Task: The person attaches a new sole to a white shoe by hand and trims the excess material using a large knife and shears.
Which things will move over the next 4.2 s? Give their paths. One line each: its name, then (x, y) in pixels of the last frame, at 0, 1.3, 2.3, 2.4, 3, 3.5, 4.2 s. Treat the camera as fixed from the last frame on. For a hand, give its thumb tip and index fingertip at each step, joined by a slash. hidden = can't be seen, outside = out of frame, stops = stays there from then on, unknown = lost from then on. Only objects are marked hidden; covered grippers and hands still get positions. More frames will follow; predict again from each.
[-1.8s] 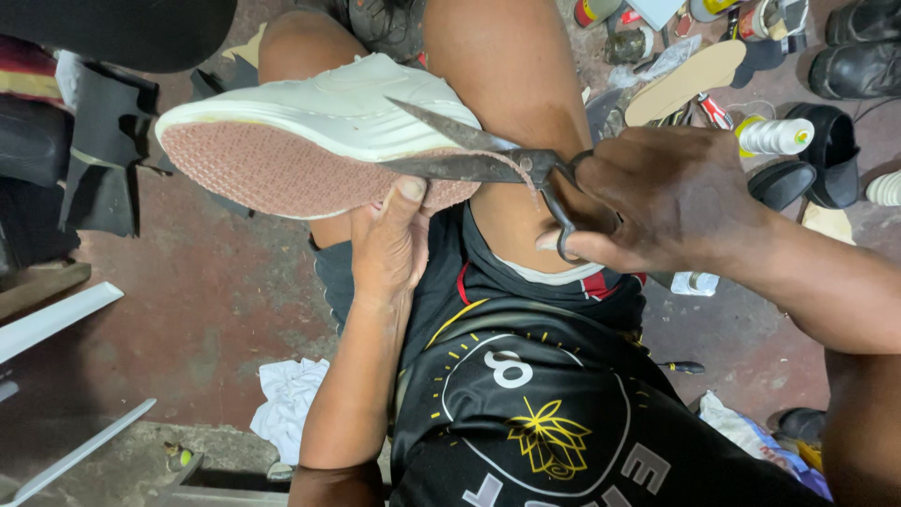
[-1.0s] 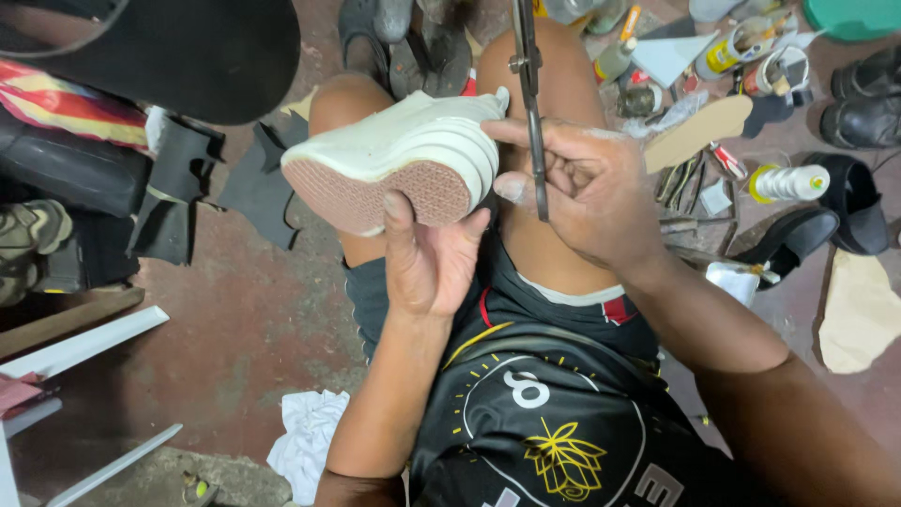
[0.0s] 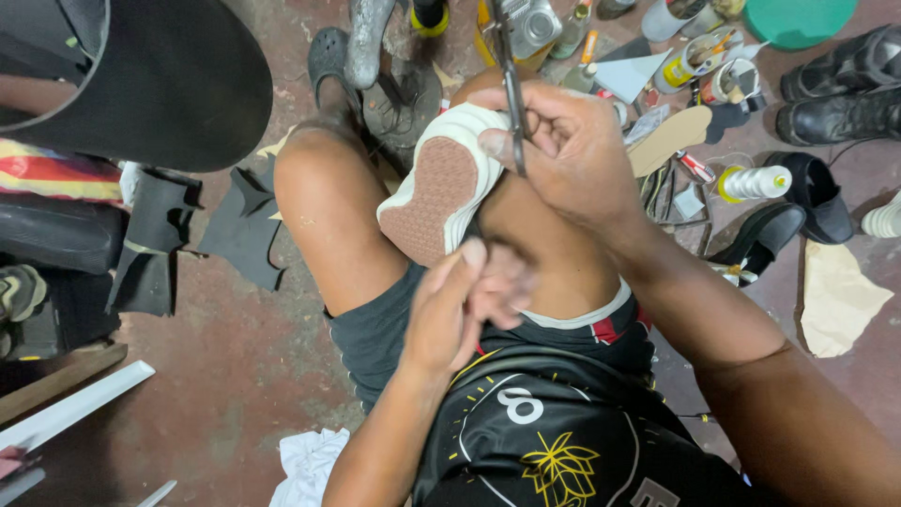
white sneaker with pink-brown sole: (439, 186) (474, 244) (459, 249) (463, 249) (473, 247) (461, 245) (464, 252)
large dark metal shears: (505, 56) (408, 102) (416, 123) (425, 114) (454, 100) (515, 181) (513, 220)
left hand: (470, 246)/(512, 255) (445, 241)/(412, 190) (412, 238)/(402, 200) (412, 245)/(405, 201) (436, 240)/(427, 190) (412, 228)/(416, 194) (441, 245)/(397, 199)
right hand: (484, 140)/(475, 99) (421, 165)/(414, 157) (441, 202)/(424, 179) (443, 196)/(428, 172) (469, 184)/(450, 168) (531, 245)/(539, 227) (572, 276)/(569, 235)

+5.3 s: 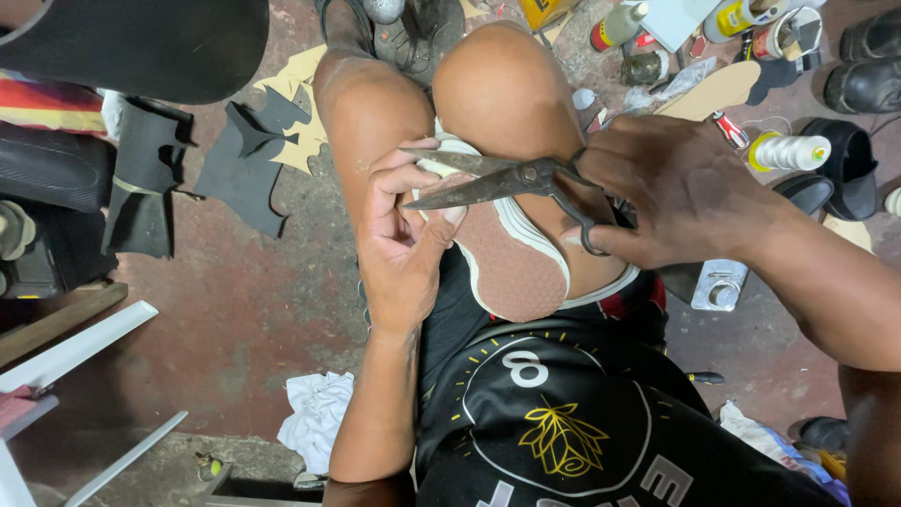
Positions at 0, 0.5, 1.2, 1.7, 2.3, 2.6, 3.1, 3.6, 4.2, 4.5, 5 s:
large dark metal shears: (524, 176) (518, 176) (512, 174) (507, 177) (510, 172) (515, 171) (510, 167) (513, 165) (511, 157) (515, 152) (506, 147)
left hand: (461, 207)/(437, 190) (457, 211)/(418, 170) (451, 209)/(415, 175) (456, 209)/(404, 153) (461, 217)/(385, 134) (461, 215)/(384, 132) (464, 218)/(411, 191) (461, 214)/(409, 188) (467, 216)/(412, 203) stops
right hand: (583, 240)/(607, 194) (592, 234)/(609, 191) (571, 236)/(605, 192) (583, 238)/(605, 193) (595, 234)/(601, 177) (605, 233)/(594, 165) (607, 217)/(592, 153) (613, 219)/(584, 157) (618, 208)/(601, 136) (638, 185)/(618, 127) (627, 181)/(593, 120)

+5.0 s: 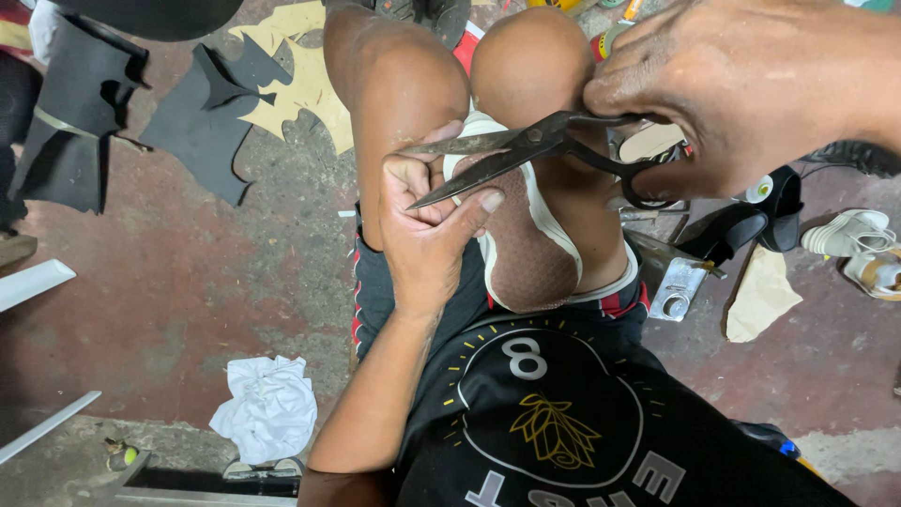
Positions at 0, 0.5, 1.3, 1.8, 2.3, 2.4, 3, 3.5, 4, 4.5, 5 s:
white sneaker with pink-brown sole: (512, 217) (514, 217) (512, 217) (515, 220) (515, 217) (513, 217) (522, 216) (520, 219) (527, 223) (540, 229) (542, 231)
large dark metal shears: (536, 137) (540, 134) (537, 125) (544, 131) (537, 130) (532, 124) (520, 66) (506, 106) (546, 86) (587, 78) (604, 77)
left hand: (489, 198)/(429, 187) (488, 198)/(426, 188) (491, 197)/(438, 152) (502, 203)/(440, 194) (500, 200)/(442, 172) (493, 203)/(442, 158) (479, 192)/(476, 153) (511, 225)/(487, 192) (497, 191)/(491, 169) (469, 160)/(512, 148) (522, 186)/(532, 143)
right hand: (654, 185)/(630, 120) (654, 177)/(637, 122) (647, 159)/(643, 124) (655, 174)/(630, 114) (655, 177)/(615, 121) (645, 166)/(604, 114) (520, 181)/(527, 166) (530, 223)/(542, 197) (539, 187)/(543, 172) (556, 191)/(568, 165) (565, 180)/(582, 159)

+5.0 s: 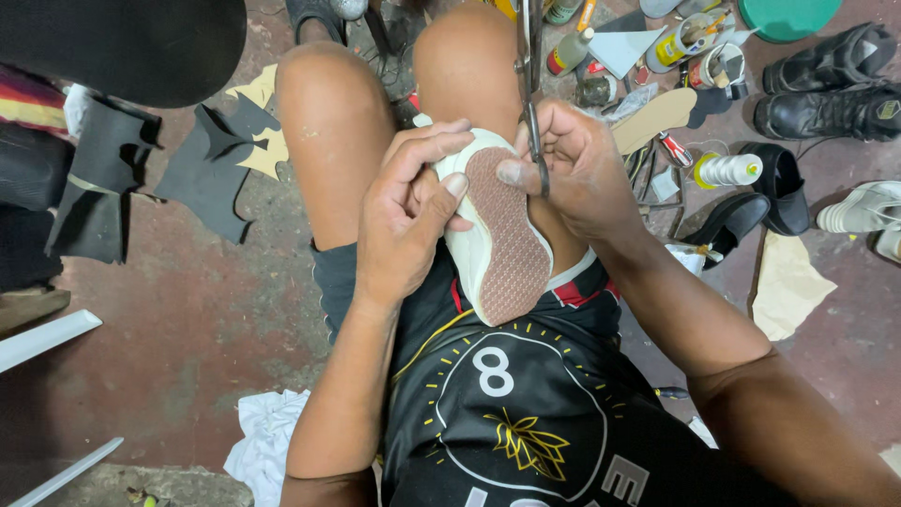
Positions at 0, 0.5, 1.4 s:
white sneaker with pink-brown sole: (490, 223) (488, 216) (470, 202)
large dark metal shears: (525, 73) (522, 79) (500, 80)
left hand: (458, 180)/(465, 140) (459, 193)/(451, 140) (418, 180)/(422, 130)
right hand: (506, 172)/(522, 151) (517, 169)/(513, 157) (501, 155)/(496, 148)

